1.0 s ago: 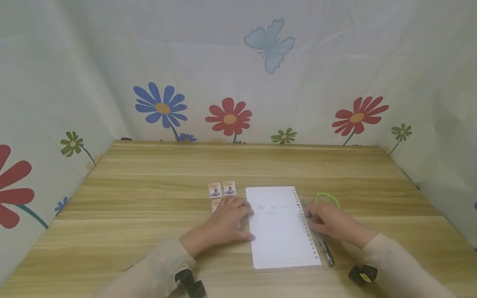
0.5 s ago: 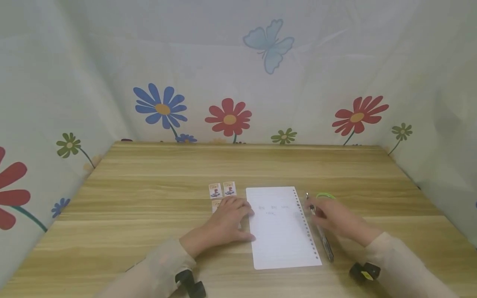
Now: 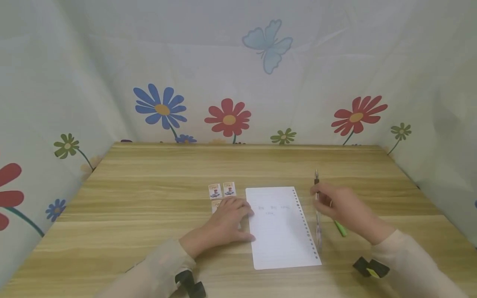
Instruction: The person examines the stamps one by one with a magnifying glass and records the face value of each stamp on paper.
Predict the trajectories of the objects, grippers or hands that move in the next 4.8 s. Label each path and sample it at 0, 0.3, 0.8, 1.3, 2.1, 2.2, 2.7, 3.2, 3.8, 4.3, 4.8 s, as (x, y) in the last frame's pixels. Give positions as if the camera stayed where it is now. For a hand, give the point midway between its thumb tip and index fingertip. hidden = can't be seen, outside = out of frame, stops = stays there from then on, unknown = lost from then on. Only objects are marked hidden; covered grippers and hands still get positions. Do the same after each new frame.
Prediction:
clear pen with black grip and cap: (317, 209) (315, 203) (307, 203) (301, 196) (321, 189) (316, 188) (307, 193) (307, 200) stops
right hand: (305, 200) (308, 195) (304, 197) (298, 196) (292, 199) (287, 198) (275, 202) (273, 206) (278, 206) stops

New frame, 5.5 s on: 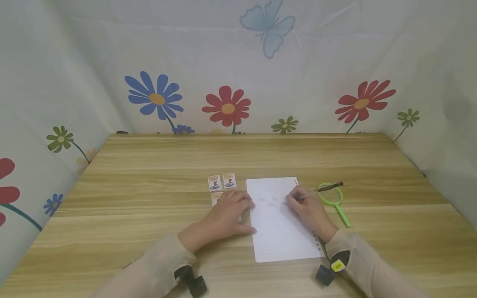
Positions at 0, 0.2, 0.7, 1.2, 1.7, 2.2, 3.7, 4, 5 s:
clear pen with black grip and cap: (313, 193) (313, 192) (315, 192) (314, 191) (317, 191) (316, 191) (317, 190) (315, 190) (324, 187)
right hand: (282, 198) (282, 199) (284, 199) (285, 199) (286, 196) (287, 198) (287, 197) (287, 198) (290, 188)

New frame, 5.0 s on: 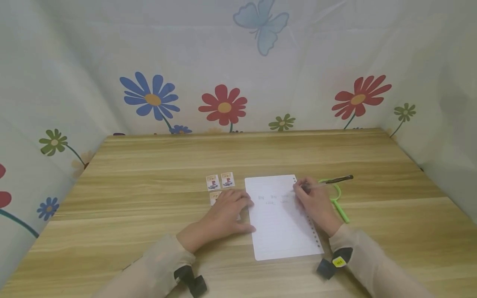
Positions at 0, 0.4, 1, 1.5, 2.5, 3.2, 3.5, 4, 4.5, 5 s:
clear pen with black grip and cap: (323, 183) (323, 181) (324, 184) (315, 196) (312, 198) (318, 195) (322, 197) (321, 209) (321, 218) (317, 220)
right hand: (289, 186) (289, 182) (290, 180) (298, 181) (312, 178) (310, 174) (311, 167) (306, 182) (301, 192) (298, 195)

